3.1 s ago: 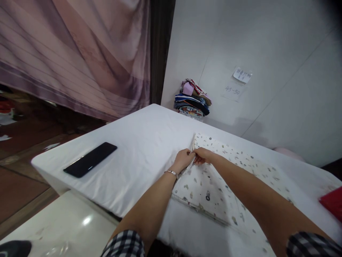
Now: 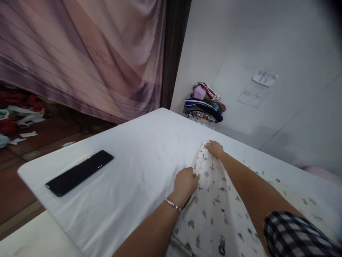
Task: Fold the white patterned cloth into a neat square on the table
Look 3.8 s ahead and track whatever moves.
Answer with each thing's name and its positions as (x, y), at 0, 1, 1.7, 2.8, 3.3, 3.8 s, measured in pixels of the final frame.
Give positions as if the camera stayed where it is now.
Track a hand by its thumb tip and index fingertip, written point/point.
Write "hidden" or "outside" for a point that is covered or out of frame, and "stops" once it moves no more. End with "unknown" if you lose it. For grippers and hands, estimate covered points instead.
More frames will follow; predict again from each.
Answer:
white patterned cloth: (231, 203) (234, 206) (257, 212) (271, 226) (279, 237) (282, 236)
left hand: (193, 175)/(192, 176) (191, 173)/(191, 175) (190, 170)/(191, 175) (200, 178)/(194, 178) (199, 191)/(193, 188) (203, 202)/(194, 191)
right hand: (205, 145)/(208, 142) (202, 149)/(203, 144) (195, 170)/(195, 162) (207, 230)/(204, 204) (207, 235)/(202, 212) (238, 240)/(226, 223)

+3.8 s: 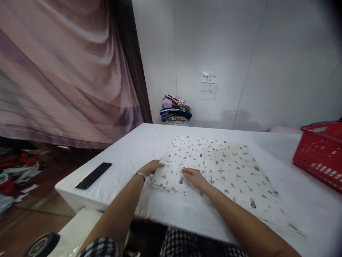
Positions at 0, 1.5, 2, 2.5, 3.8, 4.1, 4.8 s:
white patterned cloth: (212, 167) (190, 162) (195, 161) (220, 175) (231, 172) (233, 172) (239, 172)
left hand: (166, 165)/(164, 164) (156, 179)/(155, 180) (156, 178)/(155, 179) unknown
right hand: (183, 174)/(181, 171) (177, 139)/(176, 136) (178, 133)/(178, 133) (212, 126)/(211, 126) (244, 141)/(246, 137) (249, 148)/(252, 142) (265, 177)/(267, 174)

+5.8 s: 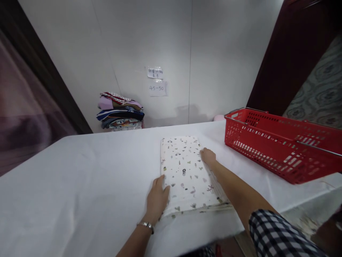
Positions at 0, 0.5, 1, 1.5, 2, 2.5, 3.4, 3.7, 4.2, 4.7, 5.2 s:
white patterned cloth: (188, 169) (188, 170) (187, 170) (187, 169) (188, 170) (171, 186) (170, 188) (171, 186) (161, 178) (147, 128) (160, 182)
left hand: (166, 186)/(163, 176) (171, 180)/(167, 171) (171, 182)/(168, 173) (168, 175)/(165, 168) (167, 196)/(162, 183) (130, 196)/(126, 183) (121, 212)/(123, 199) (122, 211)/(125, 198) (111, 180)/(117, 173) (90, 153)/(100, 145) (102, 228)/(116, 220)
right hand: (201, 151)/(203, 152) (198, 149)/(198, 147) (195, 150)/(194, 147) (203, 157)/(205, 150) (214, 178)/(217, 167) (205, 221)/(206, 192) (166, 151)/(158, 148) (171, 145)/(168, 145) (184, 127)/(183, 126) (200, 121)/(200, 123) (213, 185)/(210, 191)

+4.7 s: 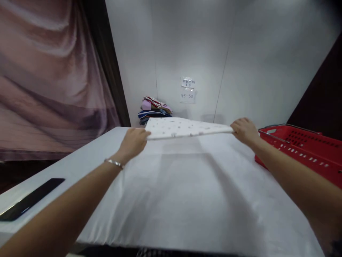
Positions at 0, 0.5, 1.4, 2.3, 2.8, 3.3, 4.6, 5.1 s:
white patterned cloth: (184, 128) (187, 177) (186, 178) (185, 178) (214, 178) (214, 173) (212, 177) (214, 175)
left hand: (145, 139)/(150, 135) (143, 198)/(151, 196) (149, 181)/(145, 179) (161, 163)/(158, 165) (224, 163)/(218, 161) (224, 180)/(219, 170) (198, 172)/(192, 166) (199, 173)/(194, 165)
right hand: (233, 129)/(232, 132) (239, 197)/(235, 202) (189, 180)/(190, 172) (183, 177)/(184, 169) (223, 164)/(216, 162) (219, 169)/(213, 165) (214, 159)/(217, 158) unknown

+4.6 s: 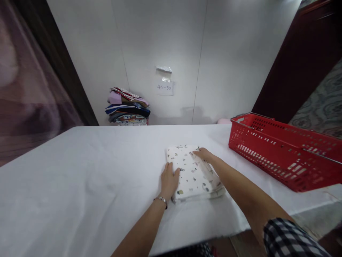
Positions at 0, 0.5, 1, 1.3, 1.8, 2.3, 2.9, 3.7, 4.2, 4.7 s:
left hand: (178, 169)/(172, 163) (179, 169)/(174, 162) (180, 168)/(173, 158) (179, 171)/(173, 163) (184, 203)/(186, 189) (169, 200)/(176, 189) (174, 197)/(184, 184) (191, 195)/(191, 182) stops

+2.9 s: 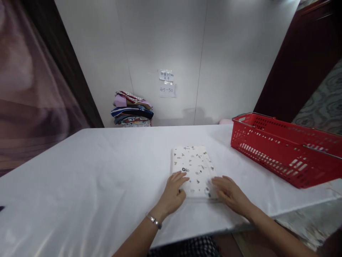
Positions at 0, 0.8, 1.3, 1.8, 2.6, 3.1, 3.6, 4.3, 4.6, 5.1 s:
white patterned cloth: (193, 170) (195, 171) (196, 171) (196, 171) (197, 172) (195, 171) (195, 170) (195, 171) (195, 171) (173, 165)
left hand: (180, 191)/(189, 179) (195, 189)/(195, 178) stops
right hand: (217, 190)/(210, 184) (193, 150)/(194, 151) (196, 147)/(196, 149) (186, 149)/(188, 151) (180, 149)/(179, 149) (180, 148)/(182, 149) (181, 152)/(179, 147) (201, 148)/(205, 143) (204, 159)/(210, 154) (190, 173)/(198, 164)

